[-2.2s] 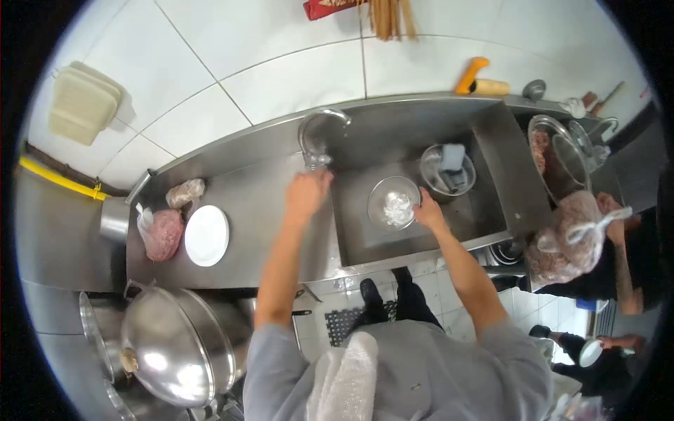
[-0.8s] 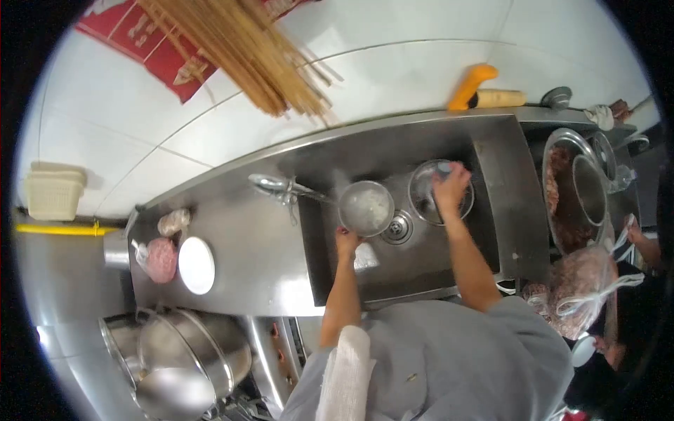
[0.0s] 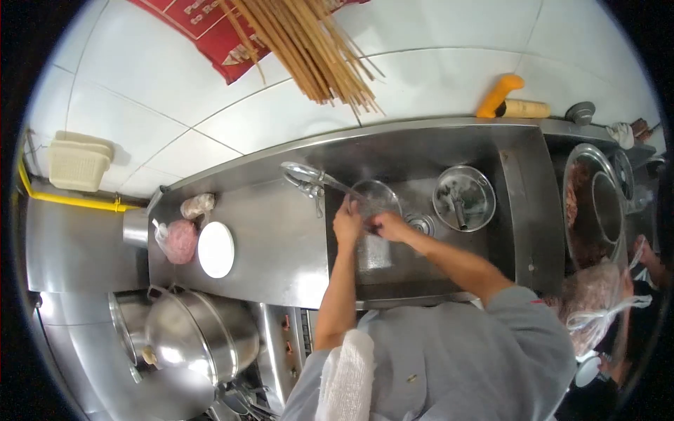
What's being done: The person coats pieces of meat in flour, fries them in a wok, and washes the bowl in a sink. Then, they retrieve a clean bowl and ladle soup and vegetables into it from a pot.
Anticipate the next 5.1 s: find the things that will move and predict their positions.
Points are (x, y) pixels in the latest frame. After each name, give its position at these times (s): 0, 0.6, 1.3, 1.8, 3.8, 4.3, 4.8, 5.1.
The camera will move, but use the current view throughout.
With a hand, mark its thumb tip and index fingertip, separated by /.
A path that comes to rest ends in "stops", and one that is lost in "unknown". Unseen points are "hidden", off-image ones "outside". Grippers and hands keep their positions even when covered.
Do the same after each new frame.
small steel mixing bowl: (375, 205) (389, 216) (375, 219) (389, 214) (269, 211) (273, 242) hidden hidden
gray-blue dish sponge: (372, 224) (375, 221) (386, 236) (374, 227) (436, 220) hidden hidden hidden
chrome faucet handle: (317, 200) (317, 200) (317, 200) (317, 200) (304, 198) hidden hidden hidden
left hand: (358, 202)/(352, 196) (364, 209)/(366, 213) (357, 209)/(359, 210) (364, 202)/(364, 203) (267, 232)/(248, 224) (303, 387)/(307, 384) (398, 419)/(401, 416) outside
right hand: (377, 219)/(370, 214) (380, 223)/(374, 223) (385, 236)/(386, 230) (380, 234)/(378, 228) (302, 182)/(296, 192) (335, 262)/(338, 255) (335, 413)/(333, 403) outside

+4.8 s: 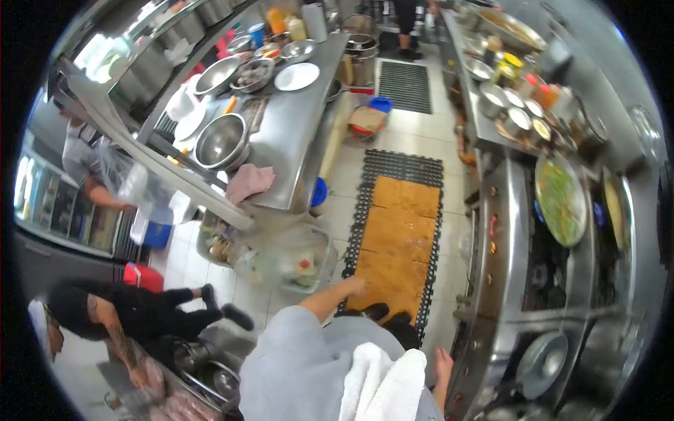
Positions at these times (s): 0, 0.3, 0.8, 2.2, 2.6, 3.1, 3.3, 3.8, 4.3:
white ceramic bowl: hidden hidden hidden (291, 159) (346, 164) (336, 246) (326, 241) (303, 139) (284, 139)
white ceramic bowl: hidden hidden hidden hidden hidden hidden hidden (349, 142) (313, 101)
left hand: (364, 292)/(361, 289) (371, 267)/(374, 268) (288, 158)/(287, 160) (279, 162)/(274, 163) (362, 176)/(354, 174) (360, 255)/(354, 271) (359, 249)/(346, 256) (327, 146)/(317, 146) (311, 140)/(301, 137)
right hand: (435, 347)/(436, 347) (428, 276)/(432, 274) (383, 153)/(387, 154) (299, 146)/(293, 143) (358, 151)/(352, 151) (275, 153)/(267, 151) (277, 153)/(270, 151) (364, 138)/(361, 133) (337, 101)/(336, 98)

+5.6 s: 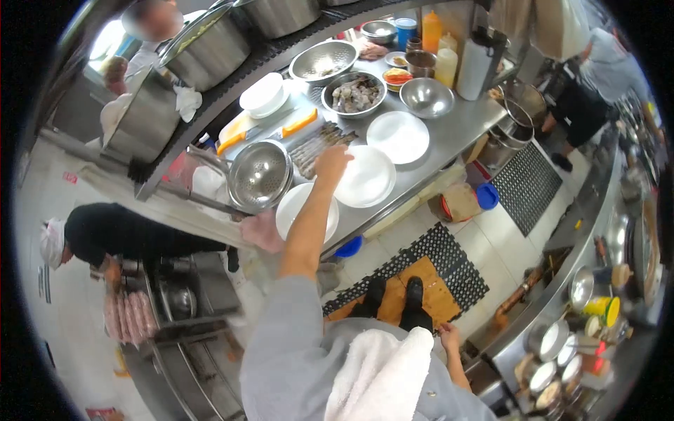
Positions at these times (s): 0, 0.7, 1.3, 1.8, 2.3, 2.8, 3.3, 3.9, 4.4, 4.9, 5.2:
white ceramic bowl: (363, 176) (363, 176) (363, 176) (363, 176) (381, 192) (435, 236) (412, 276) (380, 187) (376, 174) stops
left hand: (354, 156)/(346, 149) (350, 155)/(348, 146) (349, 153)/(346, 150) (352, 157)/(351, 140) (375, 159)/(372, 154) (420, 185)/(412, 164) (429, 259)/(429, 254) (342, 269)/(347, 266) (339, 275)/(346, 273) (377, 311)/(375, 313) (401, 332)/(401, 331)
right hand: (439, 325)/(440, 322) (406, 361)/(405, 359) (410, 357)/(409, 355) (410, 356)/(411, 356) (404, 239)/(402, 237) (468, 244)/(487, 225) (470, 285)/(486, 272) (396, 207)/(389, 205) (389, 194)/(380, 201) (428, 371)/(432, 364) outside

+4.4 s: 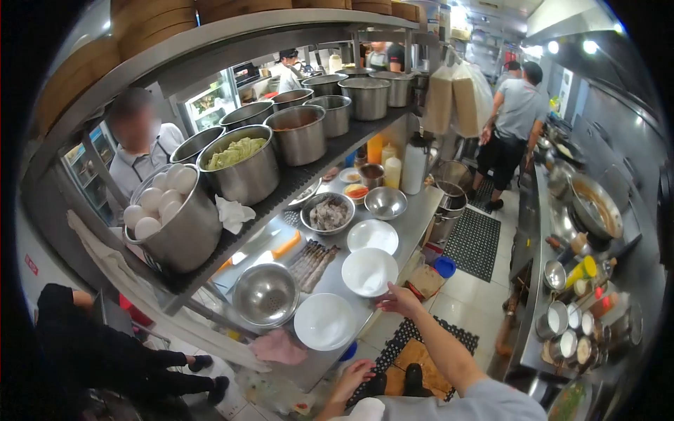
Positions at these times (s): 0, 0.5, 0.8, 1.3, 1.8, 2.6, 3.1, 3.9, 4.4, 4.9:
long steel ladle: hidden hidden hidden hidden hidden (582, 420) outside outside outside hidden
left hand: (368, 362)/(371, 359) (409, 378)/(408, 381) (438, 385)/(435, 385) (437, 403)/(432, 401) (457, 404)/(452, 404) (437, 397)/(435, 399) (449, 395)/(445, 395) (453, 398)/(449, 398) (448, 397)/(441, 397) (597, 381)/(603, 372)
right hand: (389, 283)/(381, 291) (483, 386)/(482, 381) unknown

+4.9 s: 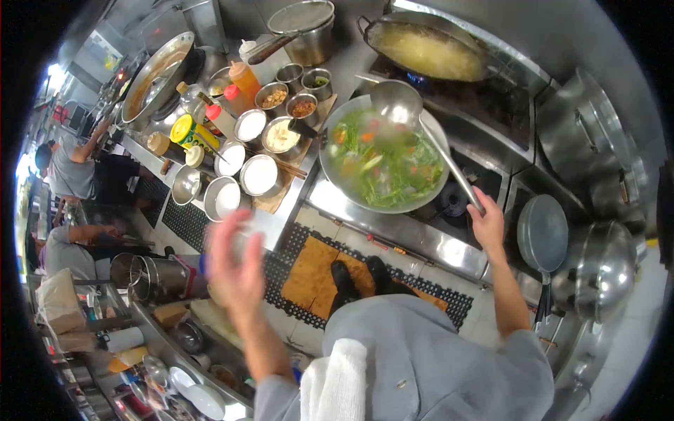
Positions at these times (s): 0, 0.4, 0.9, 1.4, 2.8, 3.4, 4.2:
long steel ladle: (415, 117) (425, 117) (413, 110) (400, 112) (334, 183) (236, 327) (240, 346)
right hand: (471, 207)/(475, 186) (480, 201)/(483, 181) (467, 178)/(468, 162) (456, 167)/(456, 154) (550, 242)/(557, 202) outside outside

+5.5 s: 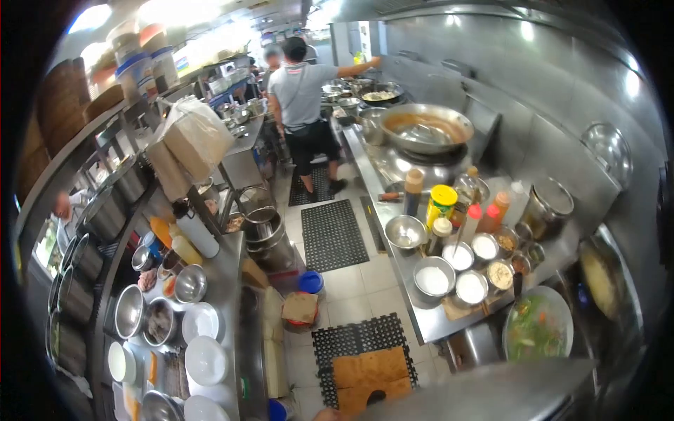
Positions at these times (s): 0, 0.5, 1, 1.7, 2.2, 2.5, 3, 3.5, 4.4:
long steel ladle: (500, 397) (432, 411) outside outside outside outside outside outside (565, 315)
left hand: (335, 412)/(336, 410) (346, 419)/(346, 420) (396, 396)/(392, 394) (456, 353)/(449, 353) (459, 353)/(456, 353) (458, 355)/(457, 355) (459, 357)/(455, 355) (397, 401)/(395, 397) (222, 378)/(232, 377)

